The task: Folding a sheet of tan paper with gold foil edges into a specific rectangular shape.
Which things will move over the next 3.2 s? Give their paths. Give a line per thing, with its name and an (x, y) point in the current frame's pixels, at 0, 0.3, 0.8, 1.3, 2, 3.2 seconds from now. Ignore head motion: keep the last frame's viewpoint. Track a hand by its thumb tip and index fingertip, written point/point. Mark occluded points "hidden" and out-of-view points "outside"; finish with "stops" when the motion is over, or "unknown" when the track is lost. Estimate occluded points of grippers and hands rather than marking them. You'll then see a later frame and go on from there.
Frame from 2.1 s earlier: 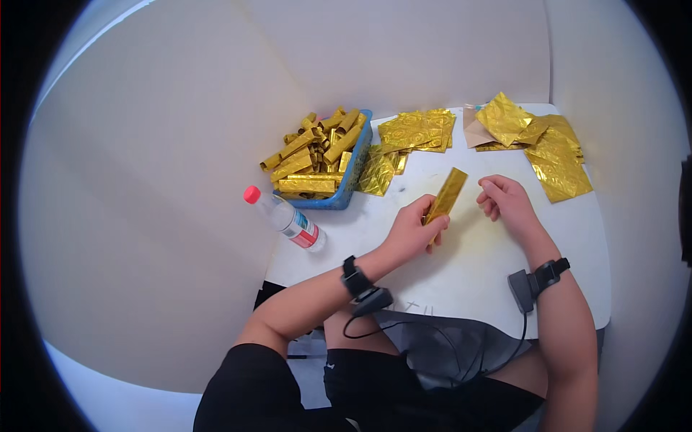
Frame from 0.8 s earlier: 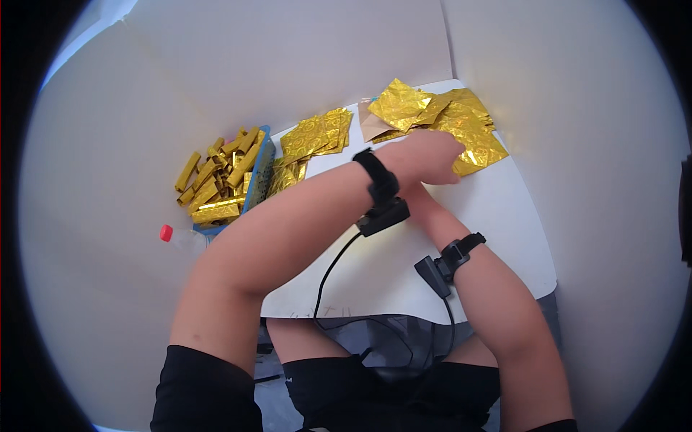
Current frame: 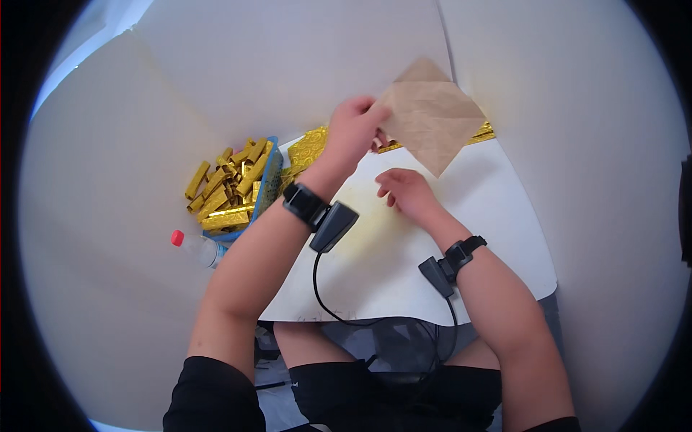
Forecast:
tan and gold foil paper sheet: (430, 117) (383, 166) (372, 169) (369, 160) (358, 155) (359, 160)
left hand: (391, 110)/(391, 119) (354, 181)/(355, 186) (349, 192)/(346, 181) (351, 199)/(354, 189) (345, 196)/(350, 187) (347, 195)/(352, 192)
right hand: (381, 180)/(379, 190) (421, 142)/(402, 151) (405, 175)/(407, 160) (415, 174)/(414, 170) (404, 180)/(403, 172) (396, 188)/(399, 185)

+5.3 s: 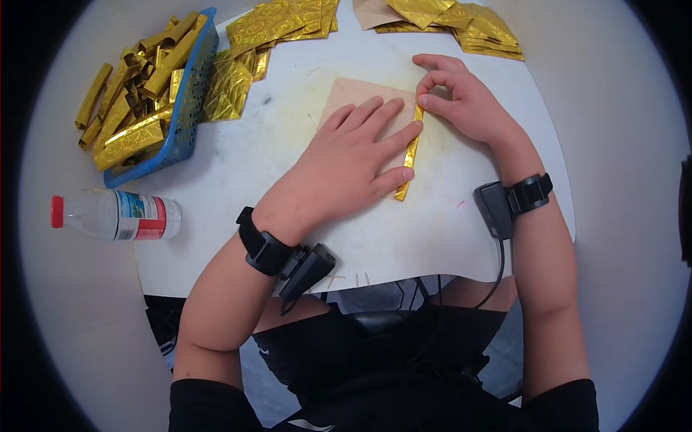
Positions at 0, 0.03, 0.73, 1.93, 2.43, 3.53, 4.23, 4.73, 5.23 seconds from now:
tan and gold foil paper sheet: (365, 135) (366, 135) (368, 135) (366, 133) (362, 132) (349, 124) stops
left hand: (408, 170)/(416, 125) (408, 170)/(416, 125) (404, 173)/(415, 126) (406, 168)/(407, 114) (399, 165)/(398, 106) (385, 144)/(388, 95) (386, 150)/(386, 94) (389, 162)/(387, 94) (397, 175)/(386, 95)
right hand: (421, 101)/(424, 97) (421, 101)/(424, 97) (421, 102)/(424, 99) (417, 88)/(423, 48) (412, 119)/(416, 57) (407, 120)/(408, 104) (398, 131)/(405, 106) (397, 148)/(405, 107) (398, 153)/(403, 106)

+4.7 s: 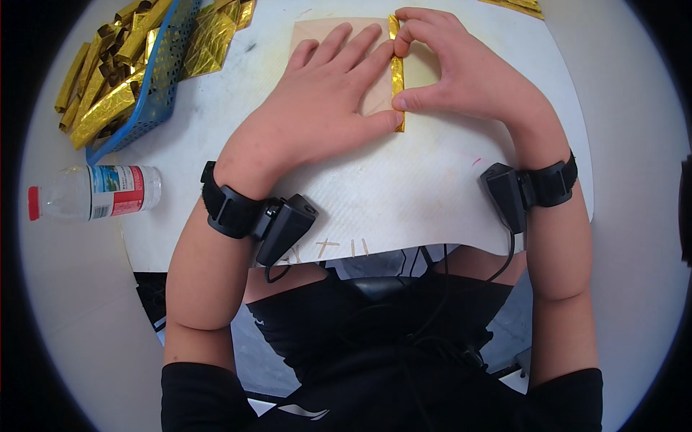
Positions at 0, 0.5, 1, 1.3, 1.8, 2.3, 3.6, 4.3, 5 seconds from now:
tan and gold foil paper sheet: (344, 76) (344, 75) (343, 75) (345, 76) (351, 75) (363, 71) (355, 72) (364, 76) (370, 52)
left hand: (390, 114)/(388, 39) (400, 128)/(388, 41) (394, 114)/(389, 40) (389, 113)/(389, 38) (392, 114)/(385, 39) (402, 98)/(395, 39) (401, 106)/(393, 42) (343, 70)/(316, 66) (363, 99)/(359, 72)
right hand: (400, 99)/(409, 54) (401, 105)/(407, 53) (403, 89)/(406, 48) (405, 82)/(403, 43) (405, 38)/outside (418, 17)/outside (416, 136)/(415, 67) (422, 72)/(412, 17) (434, 93)/(430, 39)

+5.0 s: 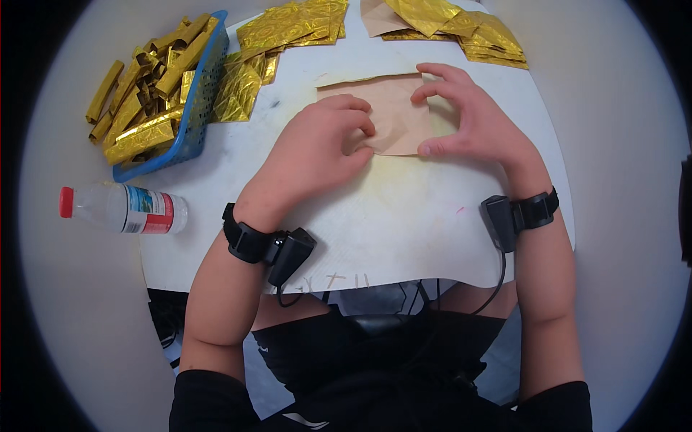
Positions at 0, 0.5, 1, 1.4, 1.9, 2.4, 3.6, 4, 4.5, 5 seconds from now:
tan and gold foil paper sheet: (374, 116) (373, 113) (373, 107) (375, 103) (373, 100) (370, 104) (378, 142) (378, 147) stops
left hand: (368, 156)/(365, 132) (362, 156)/(365, 135) (361, 147)/(358, 140) (354, 137)/(343, 132) (349, 134)/(333, 136) (361, 146)/(369, 137) (403, 183)/(406, 154) (408, 191)/(419, 141) (407, 194)/(421, 143) (408, 200)/(412, 138)
right hand: (426, 149)/(423, 102) (435, 139)/(427, 122) (428, 131)/(426, 128) (425, 130)/(431, 126) (418, 121)/(433, 119) (420, 109)/(444, 110) (432, 112)/(434, 107) (429, 111)/(433, 108) stops

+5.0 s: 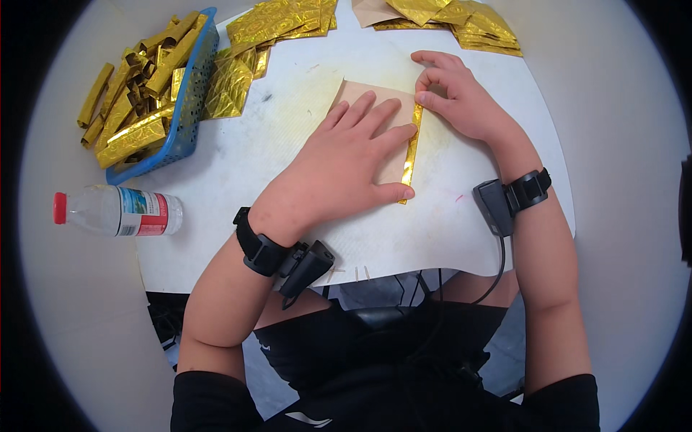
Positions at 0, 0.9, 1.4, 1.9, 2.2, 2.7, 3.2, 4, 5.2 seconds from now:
left hand: (406, 189)/(408, 126) (405, 181)/(396, 117) (401, 183)/(397, 118) (401, 183)/(394, 112) (403, 181)/(400, 111) (409, 179)/(400, 107) (393, 175)/(398, 112) (389, 175)/(399, 114) (397, 178)/(399, 112)
right hand: (419, 96)/(425, 94) (411, 145)/(403, 72) (409, 133)/(412, 68) (410, 90)/(415, 54) (410, 91)/(418, 53) (416, 152)/(419, 97) (414, 155)/(417, 99) (415, 165)/(417, 102) unknown

